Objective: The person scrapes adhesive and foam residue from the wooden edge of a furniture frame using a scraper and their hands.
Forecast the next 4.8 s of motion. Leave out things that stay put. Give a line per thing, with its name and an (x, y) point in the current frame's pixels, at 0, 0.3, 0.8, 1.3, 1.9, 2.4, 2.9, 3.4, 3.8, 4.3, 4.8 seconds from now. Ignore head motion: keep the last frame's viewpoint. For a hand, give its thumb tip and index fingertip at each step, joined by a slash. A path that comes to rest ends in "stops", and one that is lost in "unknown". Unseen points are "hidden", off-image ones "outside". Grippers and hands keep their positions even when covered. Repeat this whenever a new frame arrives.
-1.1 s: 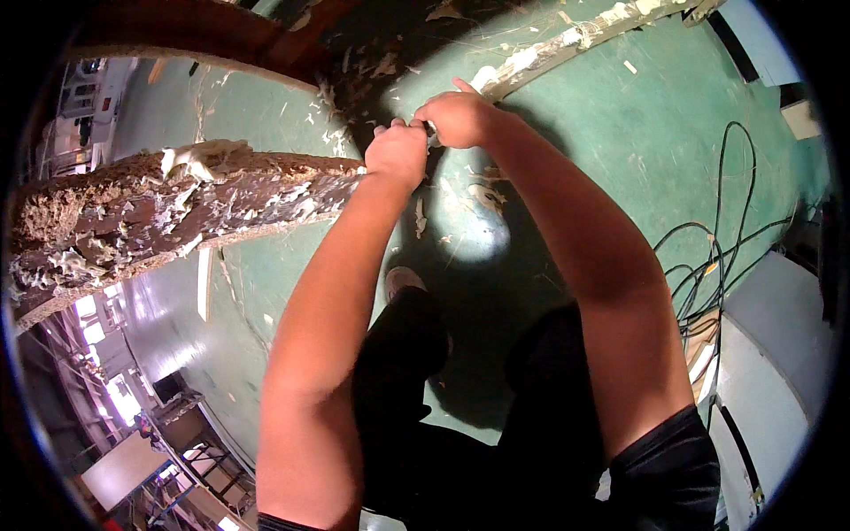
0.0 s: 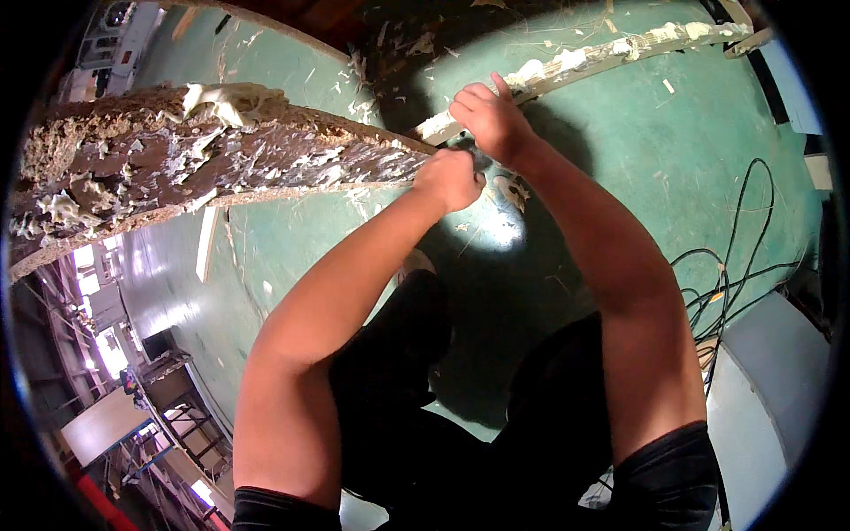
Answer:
small metal scraper: hidden hidden hidden (579, 78) (518, 166) (510, 168) (521, 169) hidden hidden hidden hidden
left hand: (475, 178)/(464, 173) (474, 166)/(470, 170) (478, 160)/(483, 171) (485, 180)/(480, 189) (452, 118)/(450, 105) (438, 123)/(440, 117) (434, 118)/(437, 111) (492, 110)/(471, 85) (528, 94)/(519, 83) (526, 94)/(521, 76) (507, 102)/(500, 78)
right hand: (467, 120)/(459, 116) (470, 122)/(461, 118) (480, 125)/(467, 113) (554, 76)/(567, 67) (532, 169)/(529, 155) (524, 177)/(523, 171) (531, 175)/(534, 173) (546, 102)/(547, 88) (527, 88)/(528, 68) (527, 81)/(529, 66) (548, 74)/(546, 62)

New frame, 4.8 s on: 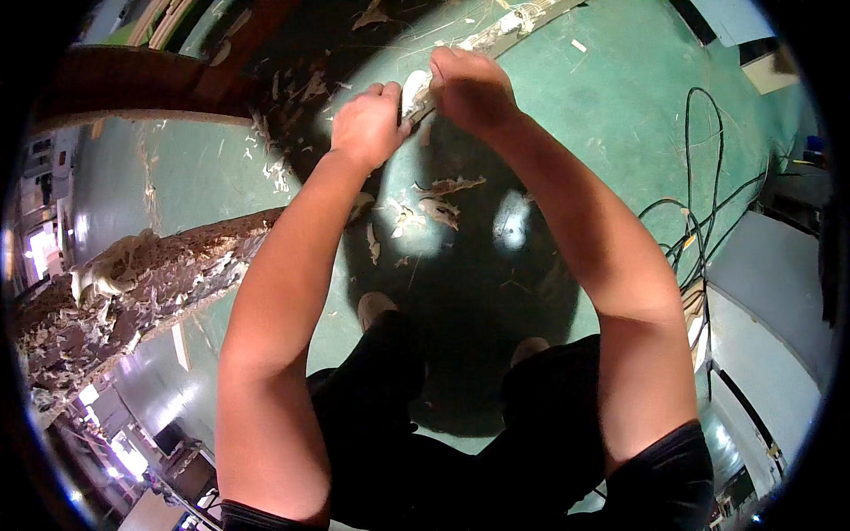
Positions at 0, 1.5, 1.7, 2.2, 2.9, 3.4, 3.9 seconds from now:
right hand: (438, 80)/(433, 67) (397, 100)/(410, 117) (396, 102)/(412, 116) (394, 98)/(414, 113) (397, 98)/(416, 108) (396, 100)/(410, 109) (401, 97)/(418, 105)

